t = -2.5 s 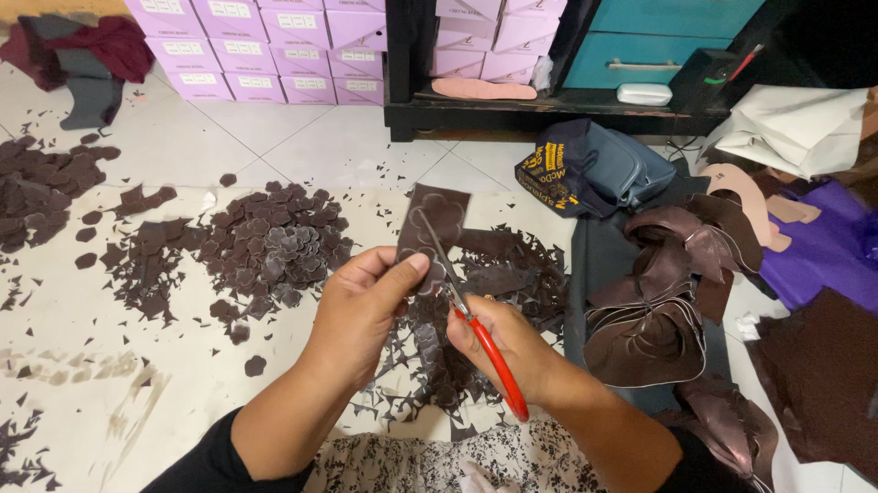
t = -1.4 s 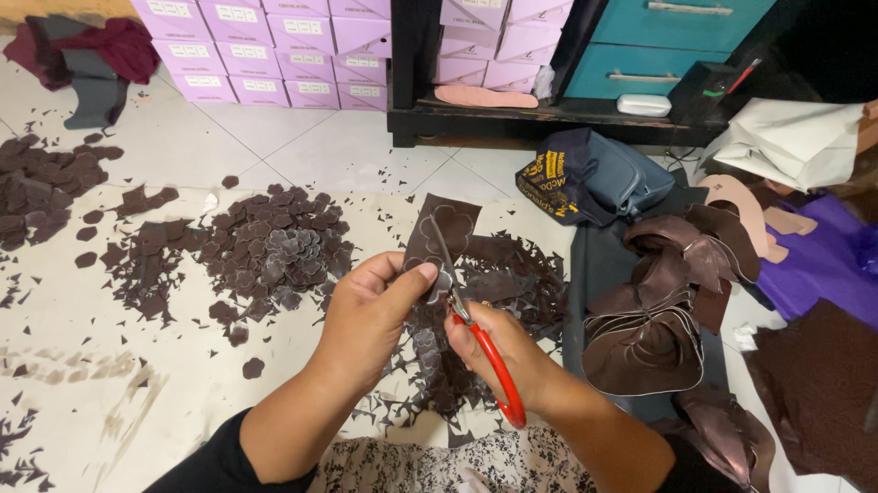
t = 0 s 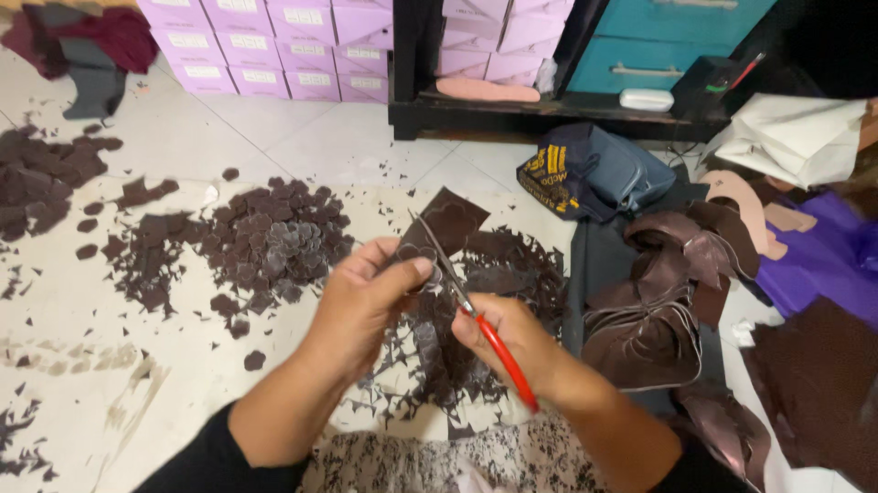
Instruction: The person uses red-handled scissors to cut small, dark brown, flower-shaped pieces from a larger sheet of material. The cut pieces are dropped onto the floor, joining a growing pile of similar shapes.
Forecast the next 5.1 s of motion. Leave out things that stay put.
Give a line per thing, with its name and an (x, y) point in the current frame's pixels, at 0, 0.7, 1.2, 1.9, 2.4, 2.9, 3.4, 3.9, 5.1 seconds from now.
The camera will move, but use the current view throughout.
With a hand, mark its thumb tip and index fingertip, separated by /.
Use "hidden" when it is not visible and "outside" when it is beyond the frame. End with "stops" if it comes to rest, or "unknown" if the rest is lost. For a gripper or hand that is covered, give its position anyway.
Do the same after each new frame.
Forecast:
dark brown flower-shaped cutout: (413, 262) (405, 257) (399, 256) (407, 257) (405, 254) (415, 244) (414, 244) (411, 247) (403, 248)
small dark brown sheet with traced flowers: (450, 222) (458, 234) (453, 237) (467, 259) (462, 258) (471, 257) (464, 275) (461, 275) (450, 274)
right hand: (456, 319)/(463, 339) (458, 317)/(462, 341) (456, 317)/(482, 346) (453, 322)/(456, 341) (456, 318)/(467, 345) (455, 311)/(452, 336) (447, 322)/(447, 341) (453, 317)/(466, 352) (457, 324)/(472, 351)

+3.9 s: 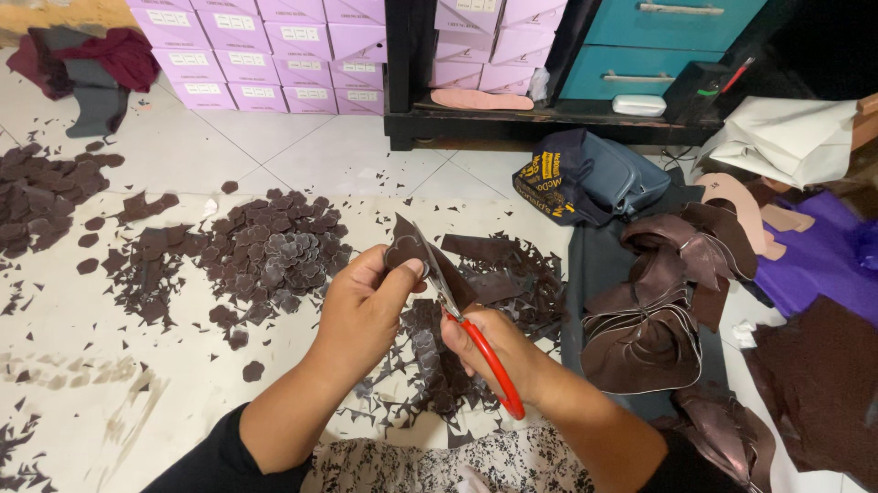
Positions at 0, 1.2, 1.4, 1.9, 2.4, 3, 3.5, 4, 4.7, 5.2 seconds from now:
dark brown flower-shaped cutout: (405, 253) (397, 254) (394, 253) (416, 266) (419, 269) (408, 269) (401, 266) (395, 256) (392, 251) (387, 252)
small dark brown sheet with traced flowers: (456, 281) (445, 279) (443, 280) (471, 263) (474, 248) (463, 260) (459, 262) (453, 265) (444, 275) hidden
left hand: (414, 264)/(425, 268) (406, 265)/(419, 272) (404, 259)/(407, 263) (426, 273)/(426, 270) (428, 271)/(433, 271) (413, 271)/(416, 265) (411, 269)/(410, 271) (410, 264)/(407, 261) (402, 258)/(409, 267) (398, 258)/(400, 269)
right hand: (448, 323)/(463, 358) (452, 329)/(469, 357) (449, 333)/(465, 355) (453, 330)/(448, 340) (452, 320)/(440, 331) (448, 326)/(462, 349) (450, 327)/(460, 354) (448, 324)/(457, 355) (448, 323)/(463, 358) (445, 323)/(469, 358)

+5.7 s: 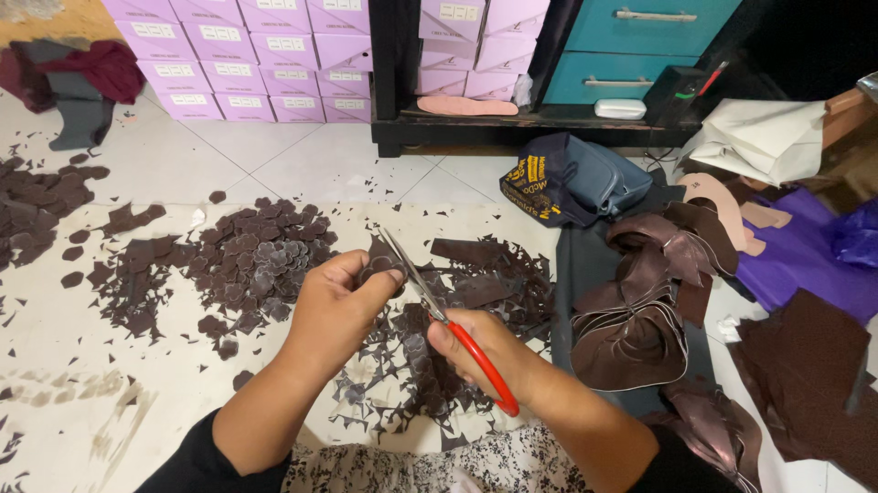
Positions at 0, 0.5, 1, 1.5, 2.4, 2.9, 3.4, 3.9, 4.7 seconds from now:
red-handled scissors: (440, 315) (490, 297) (490, 247) (502, 259) (536, 235) (520, 241) (465, 269) (448, 289) (440, 289)
dark brown flower-shaped cutout: (383, 267) (390, 273) (404, 270) (436, 306) (386, 256) (434, 260) (397, 219) (407, 227) (389, 228)
left hand: (394, 276)/(398, 284) (403, 287)/(405, 296) (414, 288)/(424, 276) (442, 325)/(433, 329) (384, 227)/(393, 231) (445, 274)/(445, 279) (401, 232)/(409, 233) (410, 239)/(417, 244) (395, 241)/(402, 246)
right hand: (437, 324)/(451, 355) (438, 326)/(479, 300) (445, 276)/(459, 260) (461, 284)/(484, 281) (481, 251)/(499, 250) (468, 252)/(487, 255) (430, 286)/(442, 285) (428, 305)/(425, 308) (421, 297)/(429, 313)

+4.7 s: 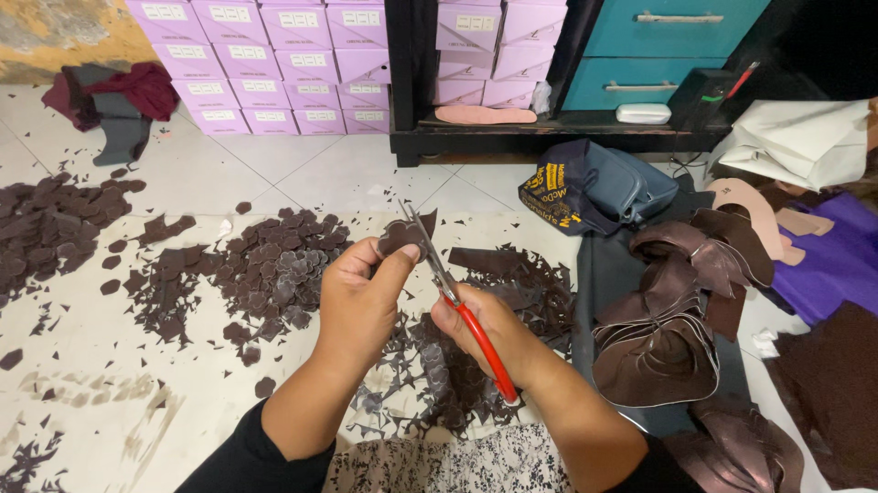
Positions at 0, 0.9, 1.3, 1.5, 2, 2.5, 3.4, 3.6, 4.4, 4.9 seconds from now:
left hand: (409, 252)/(416, 256) (398, 248)/(407, 250) (402, 246)/(404, 241) (410, 248)/(411, 246) (406, 250)/(410, 249) (409, 250)/(402, 261) (402, 254)/(396, 260) (408, 256)/(403, 259) (392, 249)/(387, 254) (404, 251)/(410, 250)

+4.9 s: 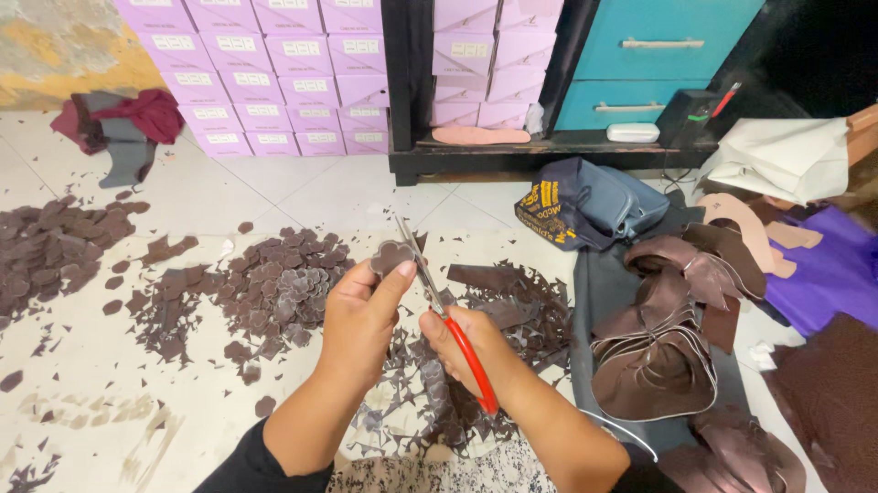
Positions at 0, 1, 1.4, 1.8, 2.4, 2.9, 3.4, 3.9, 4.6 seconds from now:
red-handled scissors: (440, 310) (442, 314) (440, 315) (440, 314) (501, 274) (505, 272) (548, 263) (525, 271) (511, 269)
dark brown flower-shaped cutout: (394, 257) (385, 259) (380, 256) (386, 267) (434, 306) (444, 287) hidden hidden hidden
left hand: (404, 268)/(410, 267) (393, 270)/(403, 264) (387, 267)/(396, 262) (395, 273)/(405, 268) (438, 325)/(435, 327) (426, 299)/(430, 303) (468, 331)/(458, 336) (273, 259)/(286, 269) (433, 268)/(442, 245)
right hand: (427, 314)/(442, 345) (426, 321)/(439, 348) (422, 322)/(445, 353) (426, 319)/(445, 350) (457, 295)/(462, 301) (464, 297)/(478, 296) (509, 287)/(522, 292) (491, 295)/(503, 304) (462, 295)/(475, 288)

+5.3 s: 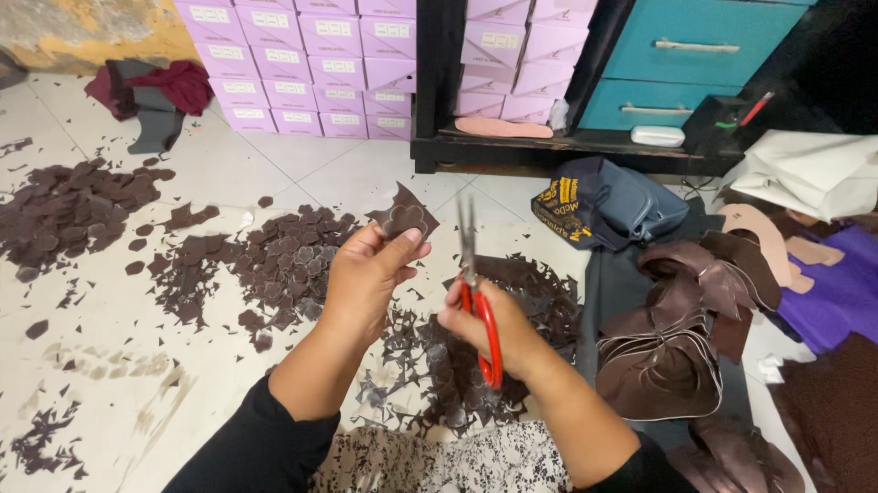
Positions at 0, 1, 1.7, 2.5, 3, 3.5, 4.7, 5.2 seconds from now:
red-handled scissors: (471, 283) (468, 293) (464, 295) (457, 293) (458, 290) (454, 292) (449, 295) (443, 297)
small dark brown sheet with traced flowers: (406, 216) (438, 215) (425, 228) (420, 232) (420, 230) (415, 231) (402, 233) (394, 229)
left hand: (413, 233)/(414, 230) (437, 232)/(432, 235) (434, 244)/(424, 240) (428, 244)/(418, 243) (430, 243)/(422, 240) (422, 241)/(413, 239) (411, 244)/(400, 238) (400, 243)/(393, 238)
right hand: (441, 316)/(451, 306) (436, 326)/(444, 317) (437, 313)/(455, 320) (439, 313)/(447, 322) (440, 302)/(442, 315) (436, 305)/(442, 317) (431, 309)/(443, 327) (426, 312)/(446, 332)

